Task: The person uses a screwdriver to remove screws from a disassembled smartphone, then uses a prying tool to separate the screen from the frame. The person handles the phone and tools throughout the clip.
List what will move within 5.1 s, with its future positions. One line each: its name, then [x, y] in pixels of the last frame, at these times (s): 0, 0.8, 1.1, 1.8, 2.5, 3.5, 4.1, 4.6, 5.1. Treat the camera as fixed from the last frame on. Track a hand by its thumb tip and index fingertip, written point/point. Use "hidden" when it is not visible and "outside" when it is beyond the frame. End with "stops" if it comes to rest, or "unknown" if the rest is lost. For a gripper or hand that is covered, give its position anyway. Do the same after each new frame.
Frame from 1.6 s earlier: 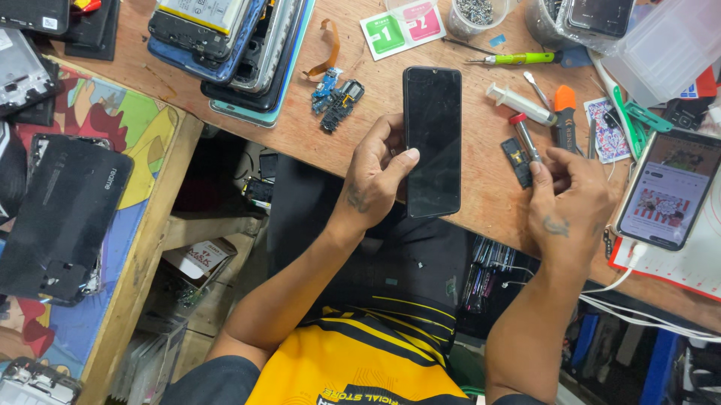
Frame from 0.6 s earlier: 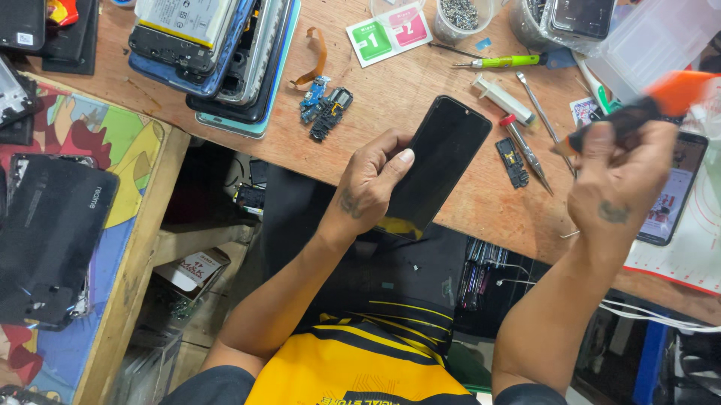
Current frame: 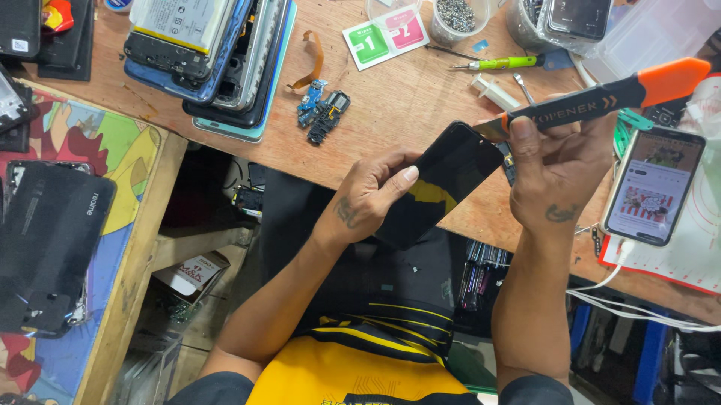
black smartphone: [437, 186] [437, 186] [437, 187] [436, 182] [432, 191] [414, 187] [406, 185] [401, 186] [403, 191]
orange and black opener prying tool: [595, 102] [586, 128] [585, 131] [564, 133] [595, 138] [589, 146] [586, 145] [578, 142] [564, 119]
left hand: [415, 171]/[432, 163] [419, 174]/[436, 160] [420, 175]/[434, 161] [418, 179]/[432, 154] [434, 178]/[441, 153] [439, 213]/[460, 125] [428, 215]/[459, 127] [423, 215]/[451, 138] [423, 218]/[453, 144]
right hand: [520, 121]/[570, 86] [509, 131]/[558, 114] [508, 133]/[555, 119] [489, 132]/[534, 122] [522, 144]/[540, 142] [515, 145]/[530, 144] [513, 144]/[526, 138] [505, 145]/[519, 138] [507, 142]/[516, 135]

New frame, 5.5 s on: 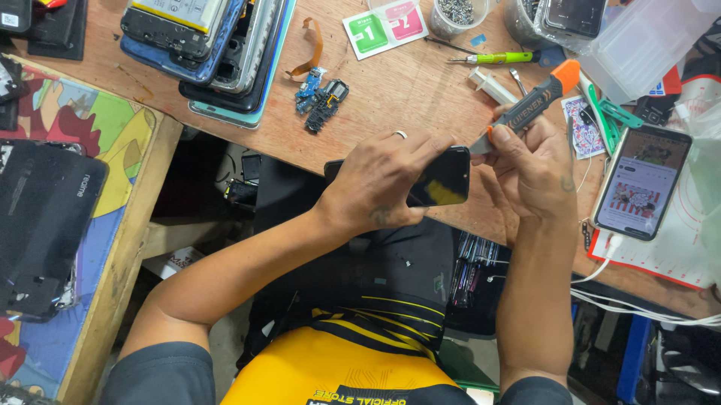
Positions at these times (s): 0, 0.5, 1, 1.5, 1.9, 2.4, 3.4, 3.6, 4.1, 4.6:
black smartphone: [398, 180] [390, 181] [381, 178] [393, 138] [399, 136] [393, 143] [395, 153] stops
orange and black opener prying tool: [527, 108] [502, 109] [480, 121] [477, 142] stops
translucent squeeze bottle with needle tip: hidden hidden hidden hidden hidden [519, 85] [503, 110] [504, 109] [505, 113] [507, 124]
left hand: [418, 212]/[449, 137] [434, 201]/[428, 142] [425, 165]/[421, 139] [397, 97]/[395, 99] [394, 97]/[396, 103] [400, 108]/[405, 102] [405, 116]/[411, 110] stops
right hand: [501, 131]/[499, 110] [499, 120]/[484, 104] [490, 125]/[470, 146] [523, 52]/[527, 48] outside [494, 105]/[528, 61] [483, 130]/[503, 82] [480, 130]/[498, 82] [482, 134]/[499, 81] [483, 145]/[501, 97]

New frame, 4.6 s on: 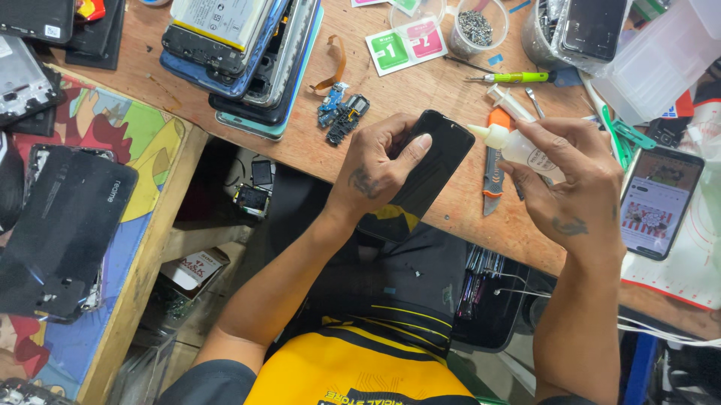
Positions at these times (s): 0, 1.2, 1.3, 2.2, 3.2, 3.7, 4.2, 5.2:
black smartphone: [415, 175] [395, 181] [395, 183] [401, 182] [398, 186] [397, 178] [398, 168] [398, 168]
orange and black opener prying tool: [495, 163] [495, 163] [495, 163] [543, 178] [527, 171] [554, 198] [527, 216] [534, 210]
translucent squeeze bottle with needle tip: [525, 150] [480, 118] [477, 121] [477, 121] [477, 121] [477, 121] [477, 121] [594, 81]
left hand: [426, 140]/[433, 131] [411, 128]/[412, 124] [415, 130]/[415, 129] [449, 213]/[446, 143] [443, 216]/[447, 151] [436, 216]/[456, 152] [463, 178]/[455, 115] [569, 96]/[572, 59]
right hand: [502, 169]/[521, 126] [460, 132]/[507, 99] [475, 148]/[520, 111] [508, 177]/[534, 165] [494, 170]/[503, 169] [520, 197]/[534, 181] [503, 214]/[523, 198] [504, 201]/[519, 191]

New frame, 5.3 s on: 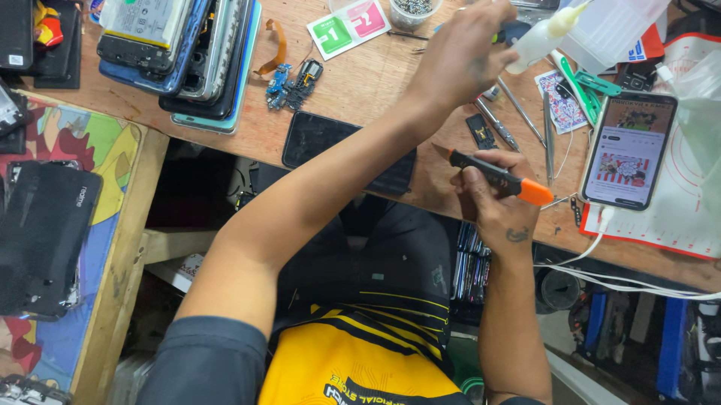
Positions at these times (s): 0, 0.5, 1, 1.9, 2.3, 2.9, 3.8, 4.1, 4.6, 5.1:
black smartphone: [349, 153] [354, 157] [351, 158] [368, 141] [376, 128] stops
orange and black opener prying tool: [493, 174] [495, 148] [485, 147] [488, 167] [482, 188] [479, 188] [463, 198] [468, 194] [472, 182] [474, 189]
left hand: [517, 49]/[513, 11] [415, 196]/[393, 133] [411, 203]/[394, 141] [383, 207]/[396, 173] [388, 196]/[387, 163] [393, 200]/[386, 163] stops
right hand: [468, 172]/[482, 157] [472, 143]/[480, 137] [464, 145]/[471, 136] [468, 167]/[477, 155] [469, 187]/[485, 168] [467, 187]/[480, 169] [444, 189]/[458, 178] [451, 186]/[466, 176] [459, 186]/[488, 166] [478, 185]/[495, 172]

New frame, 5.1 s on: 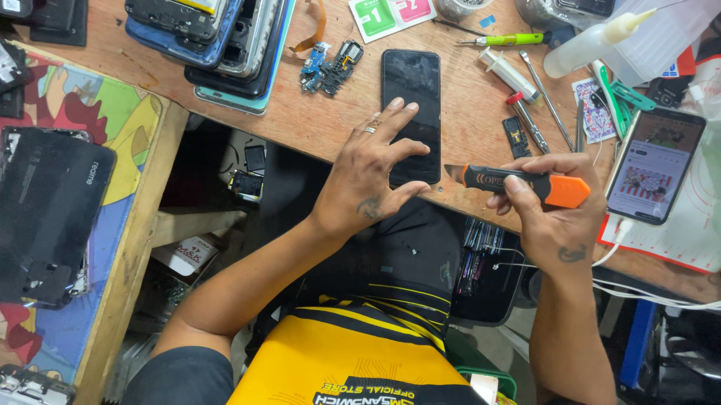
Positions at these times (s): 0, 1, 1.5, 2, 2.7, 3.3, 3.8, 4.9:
orange and black opener prying tool: [518, 183] [510, 189] [511, 190] [514, 193] [508, 206] [502, 211] [483, 209] [512, 166]
left hand: [425, 192]/[421, 153] [426, 193]/[421, 156] [427, 192]/[423, 155] [426, 192]/[424, 155] [427, 192]/[424, 155] [428, 193]/[425, 155] [426, 195]/[425, 156] [437, 188]/[426, 114]
right hand: [516, 180]/[536, 168] [505, 183]/[527, 175] [504, 184]/[526, 175] [470, 174]/[475, 171] [466, 180]/[478, 177] [464, 181]/[473, 181] [453, 179]/[468, 186] [478, 166]/[475, 156]

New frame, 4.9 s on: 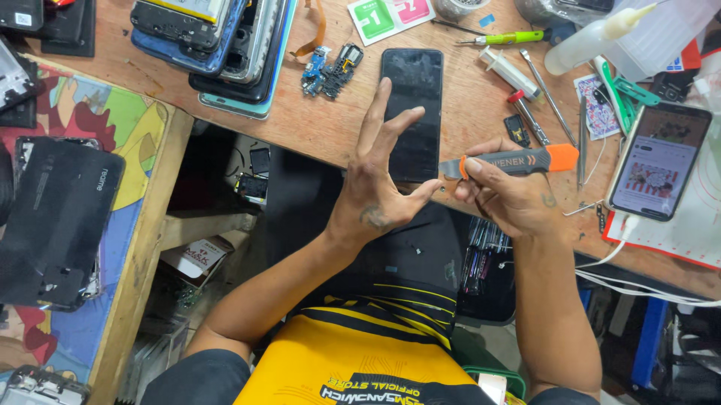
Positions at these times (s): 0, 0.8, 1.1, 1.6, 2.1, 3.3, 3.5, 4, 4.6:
orange and black opener prying tool: [510, 163] [514, 170] [510, 168] [512, 166] [516, 167] [510, 124] [510, 119] [503, 116] [516, 125]
left hand: [435, 187]/[421, 113] [436, 185]/[414, 108] [433, 183]/[414, 112] [433, 186]/[419, 121] [434, 179]/[428, 126] [436, 178]/[425, 134] [435, 178]/[424, 134] [434, 178]/[423, 135] [432, 173]/[421, 124]
right hand: [476, 164]/[474, 153] [459, 165]/[472, 160] [460, 167]/[470, 155] [459, 172]/[468, 155] [465, 163]/[472, 152] [462, 134]/[467, 133] [460, 128]/[465, 129] [455, 125]/[463, 124] [456, 121]/[463, 125]

